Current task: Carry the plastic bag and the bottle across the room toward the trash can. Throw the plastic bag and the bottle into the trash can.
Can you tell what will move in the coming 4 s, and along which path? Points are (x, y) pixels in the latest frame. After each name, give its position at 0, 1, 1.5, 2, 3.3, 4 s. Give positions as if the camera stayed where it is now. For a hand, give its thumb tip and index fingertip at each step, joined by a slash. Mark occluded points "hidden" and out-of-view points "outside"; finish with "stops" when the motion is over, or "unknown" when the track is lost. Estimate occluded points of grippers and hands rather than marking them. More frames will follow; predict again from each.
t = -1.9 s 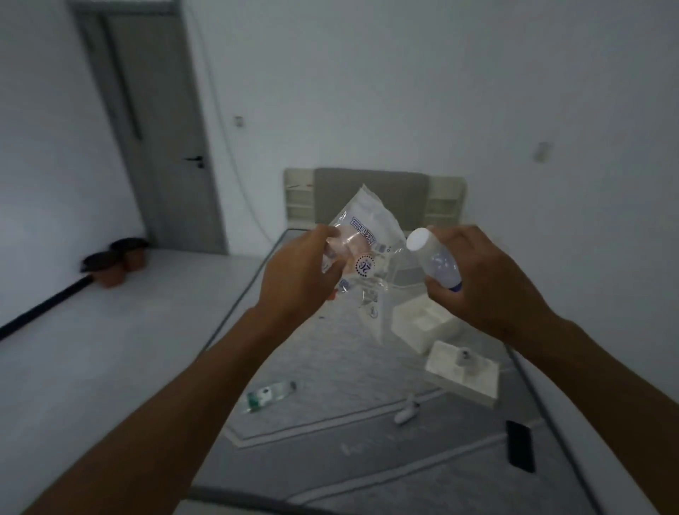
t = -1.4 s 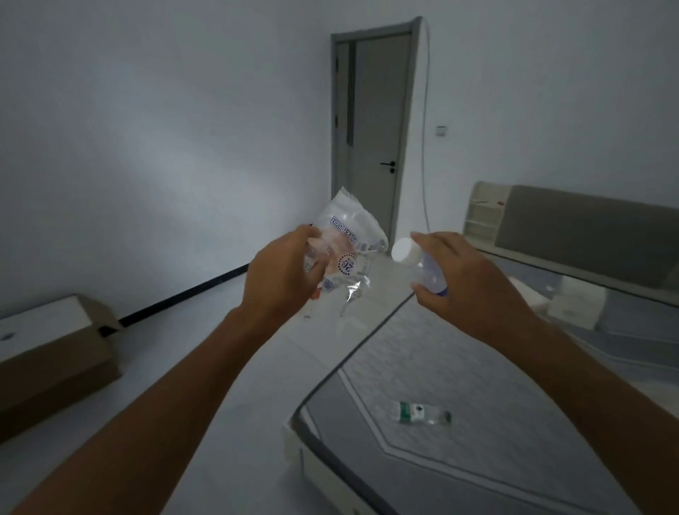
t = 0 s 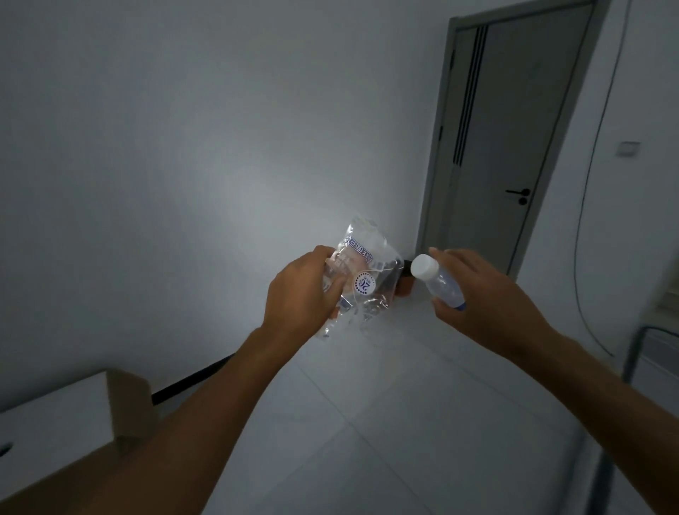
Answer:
clear printed plastic bag: (362, 276) (411, 180) (422, 168) (420, 163) (394, 187) (389, 228)
small clear bottle with white cap: (442, 285) (441, 180) (446, 169) (439, 160) (407, 180) (404, 218)
left hand: (344, 274)/(334, 256) (405, 179)/(401, 172) (417, 169)/(414, 164) (416, 162)/(413, 159) (392, 187)/(388, 185) (388, 228)/(383, 227)
right hand: (431, 305)/(433, 254) (437, 186)/(440, 168) (443, 174)/(443, 161) (438, 163)/(438, 154) (408, 183)/(403, 177) (404, 220)/(399, 216)

